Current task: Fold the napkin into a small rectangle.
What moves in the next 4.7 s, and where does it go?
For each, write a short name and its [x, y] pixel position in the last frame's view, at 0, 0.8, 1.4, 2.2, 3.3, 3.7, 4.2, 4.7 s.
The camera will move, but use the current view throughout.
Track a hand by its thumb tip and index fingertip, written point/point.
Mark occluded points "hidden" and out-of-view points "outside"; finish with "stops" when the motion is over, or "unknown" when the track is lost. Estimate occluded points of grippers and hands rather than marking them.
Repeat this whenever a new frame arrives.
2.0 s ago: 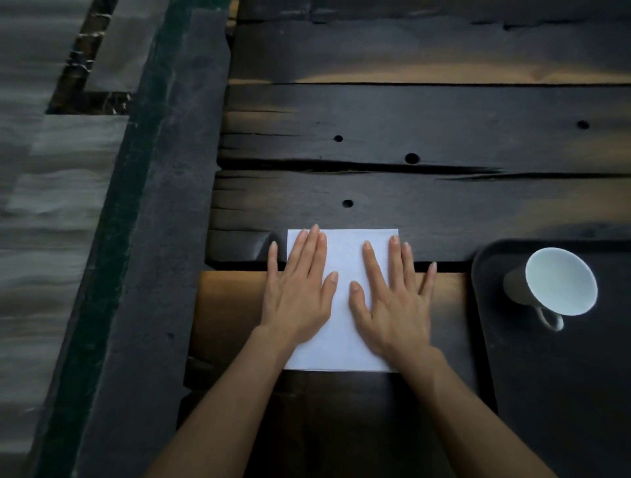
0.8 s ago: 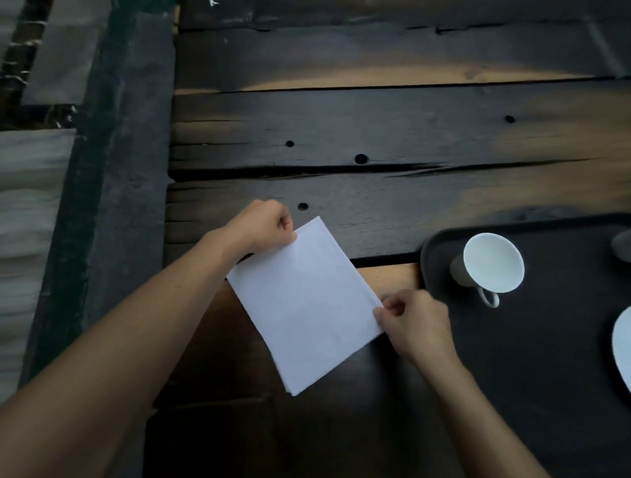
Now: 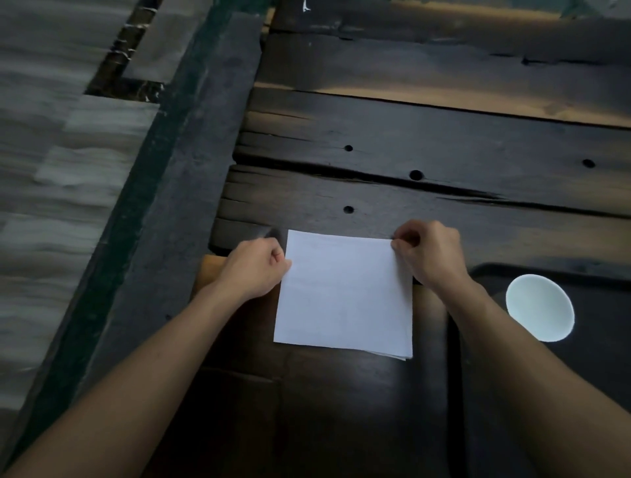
white cloth napkin: [345, 295] [347, 295] [346, 297] [345, 305] [344, 311] [344, 311] [343, 310] [340, 308]
left hand: [286, 259]/[280, 265] [323, 289]/[314, 249] [307, 242]/[309, 230] [287, 308]/[302, 295] [282, 335]/[292, 317] [339, 324]/[346, 277] [319, 314]/[315, 275] [326, 314]/[324, 276]
right hand: [399, 239]/[396, 237] [372, 289]/[391, 252] [385, 252]/[386, 236] [395, 326]/[390, 317] [393, 355]/[390, 340] [305, 290]/[323, 258] [352, 314]/[369, 278] [345, 311]/[359, 274]

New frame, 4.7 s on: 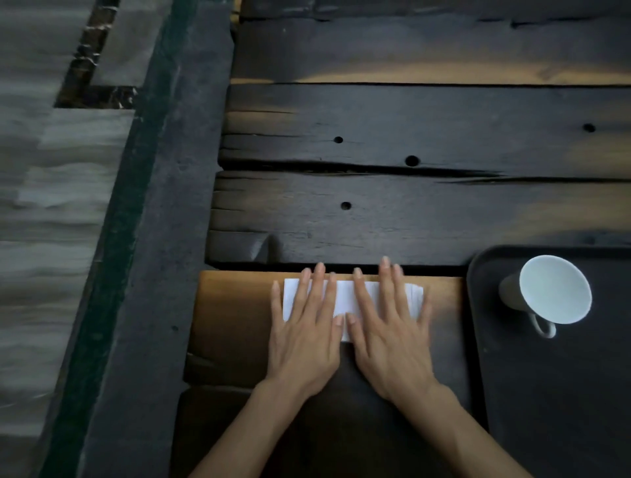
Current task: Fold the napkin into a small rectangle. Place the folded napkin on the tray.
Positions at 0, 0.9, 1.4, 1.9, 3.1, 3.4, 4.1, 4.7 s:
white cloth napkin: [348, 309] [353, 311] [348, 308] [391, 329] outside outside [590, 434] [586, 430]
left hand: [335, 318]/[328, 278] [294, 307]/[273, 295] [283, 299]/[283, 298] [297, 318]/[300, 315] outside outside/[595, 464] [533, 465]/[516, 442] [519, 454]/[510, 434]
right hand: [354, 313]/[364, 273] [408, 315]/[425, 309] [410, 316]/[410, 325] [499, 349]/[481, 333] outside outside outside outside

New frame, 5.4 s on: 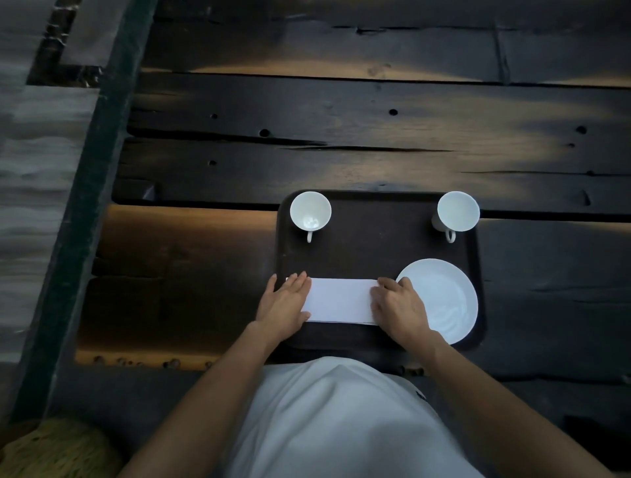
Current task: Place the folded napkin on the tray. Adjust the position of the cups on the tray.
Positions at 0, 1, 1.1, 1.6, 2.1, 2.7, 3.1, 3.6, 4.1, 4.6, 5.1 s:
white cup with handle: [311, 213] [317, 213] [322, 213] [341, 215] [353, 215] [359, 216] stops
left hand: [307, 307]/[308, 273] [301, 211]/[303, 209] [306, 213]/[308, 210] [327, 219]/[325, 211] [337, 218]/[333, 212] [343, 219]/[340, 213] [333, 222]/[328, 222] [347, 249]/[359, 260] [422, 222]/[413, 223] [451, 220]/[441, 213] [444, 235]/[438, 218]
right hand: [381, 300]/[382, 301] [315, 236]/[331, 190] [320, 236]/[337, 192] [339, 239]/[354, 196] [349, 236]/[365, 196] [357, 240]/[375, 194] [355, 244]/[393, 189] [397, 265]/[442, 220] [456, 240]/[493, 199] [457, 240]/[476, 198] [456, 240]/[467, 204]

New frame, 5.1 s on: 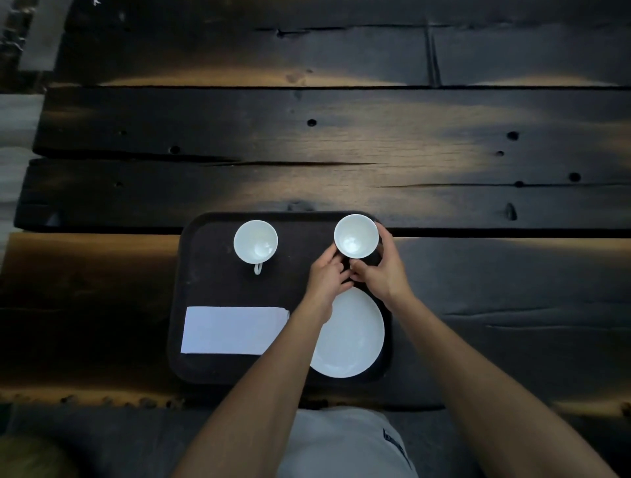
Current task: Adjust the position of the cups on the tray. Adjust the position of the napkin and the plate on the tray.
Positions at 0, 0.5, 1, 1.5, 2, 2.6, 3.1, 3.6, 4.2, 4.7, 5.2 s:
white cup with handle: [356, 238] [337, 242] [321, 244] [306, 247] stops
left hand: [341, 262]/[341, 242] [321, 268]/[320, 245] [303, 267]/[305, 247] [289, 266]/[293, 246] [257, 279]/[259, 280] [250, 281]/[246, 269] [202, 335]/[203, 309] [202, 337]/[205, 304] [201, 342]/[205, 309] [194, 314]/[199, 292] [194, 309]/[196, 304]
right hand: [356, 266]/[369, 227] [335, 269]/[353, 229] [320, 270]/[336, 232] [304, 274]/[321, 234] [303, 273]/[317, 231] [301, 271]/[334, 230] [286, 337]/[295, 306] [201, 335]/[211, 307] [219, 346]/[239, 308] [266, 320]/[267, 300] [276, 307]/[276, 302]

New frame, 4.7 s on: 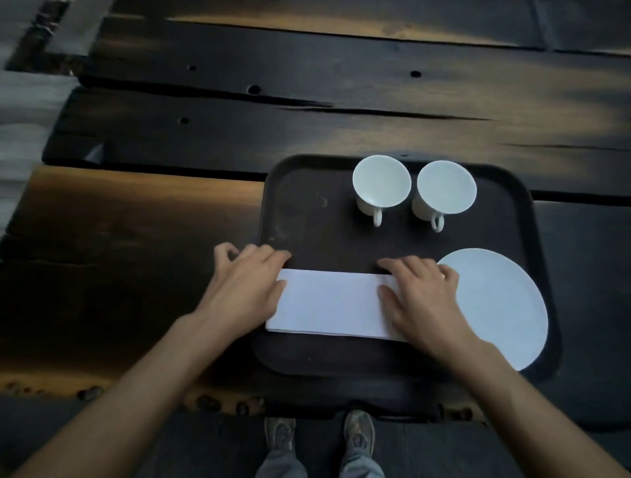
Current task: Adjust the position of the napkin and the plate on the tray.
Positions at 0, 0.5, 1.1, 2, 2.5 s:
left hand: [286, 276]/[291, 248] [286, 268]/[289, 261] [275, 315]/[269, 314] [425, 296]/[412, 299] [433, 263]/[427, 277]
right hand: [385, 289]/[381, 265] [397, 273]/[393, 267] [418, 327]/[411, 328] [516, 329]/[518, 311] [542, 330]/[538, 341]

